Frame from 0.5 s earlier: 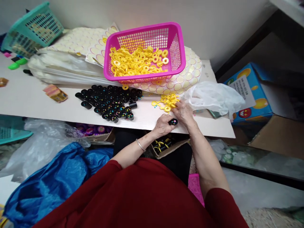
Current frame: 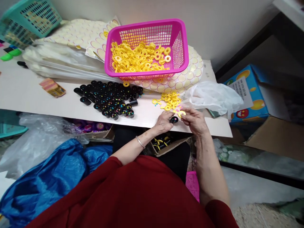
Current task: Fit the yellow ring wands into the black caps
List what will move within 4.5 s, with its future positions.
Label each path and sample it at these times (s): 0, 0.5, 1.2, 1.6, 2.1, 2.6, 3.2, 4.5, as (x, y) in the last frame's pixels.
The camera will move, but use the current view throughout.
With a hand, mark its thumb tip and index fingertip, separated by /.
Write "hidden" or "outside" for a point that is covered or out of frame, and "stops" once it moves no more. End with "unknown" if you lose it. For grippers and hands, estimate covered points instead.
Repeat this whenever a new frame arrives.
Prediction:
black cap: (174, 120) (173, 121) (174, 122) (174, 123) (180, 133) (181, 142) (180, 144) hidden
yellow ring wand: (181, 114) (177, 118) (175, 121) (174, 121) (181, 131) (183, 142) (183, 144) (175, 142)
left hand: (171, 122)/(176, 117) (175, 114)/(174, 117) (176, 116)/(175, 119) (176, 116)/(173, 116) (183, 138)/(180, 128) (181, 139)/(181, 134) (185, 140)/(183, 136) (180, 134)/(179, 134)
right hand: (181, 115)/(181, 110) (176, 120)/(176, 115) (176, 114)/(175, 119) (175, 114)/(174, 118) (187, 125)/(182, 128) (187, 128)/(178, 134) (183, 145)/(179, 136) (174, 142)/(173, 140)

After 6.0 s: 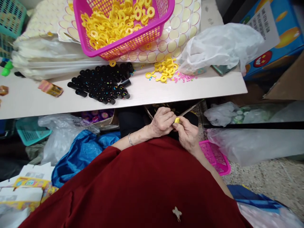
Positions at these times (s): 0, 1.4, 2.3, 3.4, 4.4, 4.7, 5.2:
black cap: hidden (135, 90) (166, 93) stops
yellow ring wand: hidden hidden hidden hidden (164, 80) (168, 77) (171, 86)
left hand: (177, 123)/(176, 120) (140, 93)/(133, 92) (168, 96)/(165, 93) (168, 96)/(167, 93) (169, 96)/(168, 90) (168, 95)/(168, 91) (168, 96)/(167, 93)
right hand: (174, 123)/(173, 119) (175, 83)/(173, 84) (175, 88)/(175, 90) (167, 87)/(164, 89) (162, 83)/(162, 79) (165, 80)/(165, 75) (171, 85)/(172, 82)

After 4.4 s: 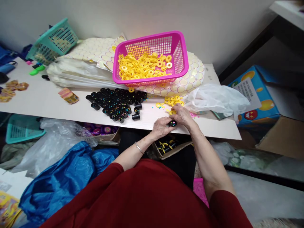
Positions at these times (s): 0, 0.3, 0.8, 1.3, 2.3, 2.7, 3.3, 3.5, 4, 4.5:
black cap: (172, 124) (172, 123) (173, 123) (171, 123) (172, 126) (176, 140) hidden hidden hidden hidden
yellow ring wand: (172, 112) (177, 112) (180, 121) (173, 122) (173, 124) (177, 138) (174, 150) (168, 149) (167, 141) hidden
black cap: (136, 117) (136, 117) (136, 117) (136, 117) (136, 117) (136, 117) (136, 117) (136, 117) (136, 118) (143, 121)
left hand: (175, 127)/(175, 122) (174, 127)/(174, 122) (174, 127)/(173, 124) (173, 127)/(174, 123) (174, 119)/(172, 122) (180, 147)/(180, 136) (174, 157)/(177, 151) (171, 156)/(171, 151) (136, 119)/(137, 115) (145, 125)/(143, 120)
right hand: (170, 115)/(170, 111) (174, 114)/(174, 109) (180, 120)/(180, 118) (174, 121)/(172, 119) (173, 117)/(174, 122) (184, 126)/(177, 132) (172, 149)/(169, 142) (167, 150)/(164, 140) (166, 141)/(167, 138) (157, 135)/(157, 131)

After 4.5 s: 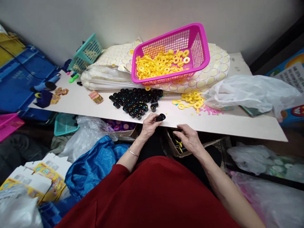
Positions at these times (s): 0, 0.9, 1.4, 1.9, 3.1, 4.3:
black cap: (161, 117) (166, 105) stops
black cap: (153, 109) (154, 108) (183, 118) (192, 118) stops
left hand: (162, 121)/(160, 117) (157, 110)/(155, 104) (186, 122)/(184, 115) (196, 123)/(193, 116) (192, 122)/(195, 118) (190, 123)/(194, 115)
right hand: (174, 131)/(174, 128) (179, 107)/(177, 104) (199, 114)/(197, 115) (202, 115)/(200, 117) (195, 117)/(192, 120) (196, 120)/(197, 120)

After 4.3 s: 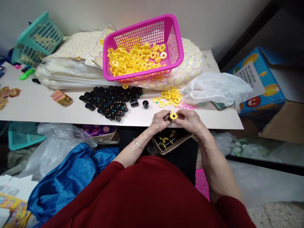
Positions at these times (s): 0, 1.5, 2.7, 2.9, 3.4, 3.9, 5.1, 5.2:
black cap: (170, 117) (173, 117) (176, 126) hidden hidden hidden (163, 141) (163, 142)
yellow ring wand: (173, 116) (174, 118) (178, 125) (185, 138) (189, 148) (180, 148) (163, 138) (163, 139)
left hand: (170, 121)/(173, 113) (175, 110)/(172, 115) (178, 129)/(178, 125) (184, 139)/(189, 135) (188, 150)/(191, 145) (180, 149)/(181, 147) (160, 142)/(167, 134) (164, 145)/(168, 137)
right hand: (175, 119)/(175, 118) (173, 112)/(173, 115) (181, 129)/(181, 122) (189, 136)/(182, 131) (191, 147)/(185, 141) (180, 148)/(176, 141) (160, 142)/(161, 132) (160, 142)/(161, 133)

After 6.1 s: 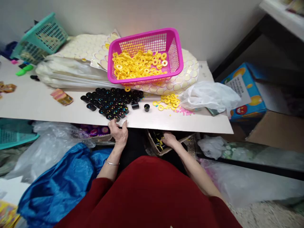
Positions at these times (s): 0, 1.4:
black cap: (117, 119) (171, 123)
left hand: (126, 121)/(117, 120) (173, 127)/(171, 124)
right hand: (161, 139)/(161, 136) (183, 120)/(181, 121)

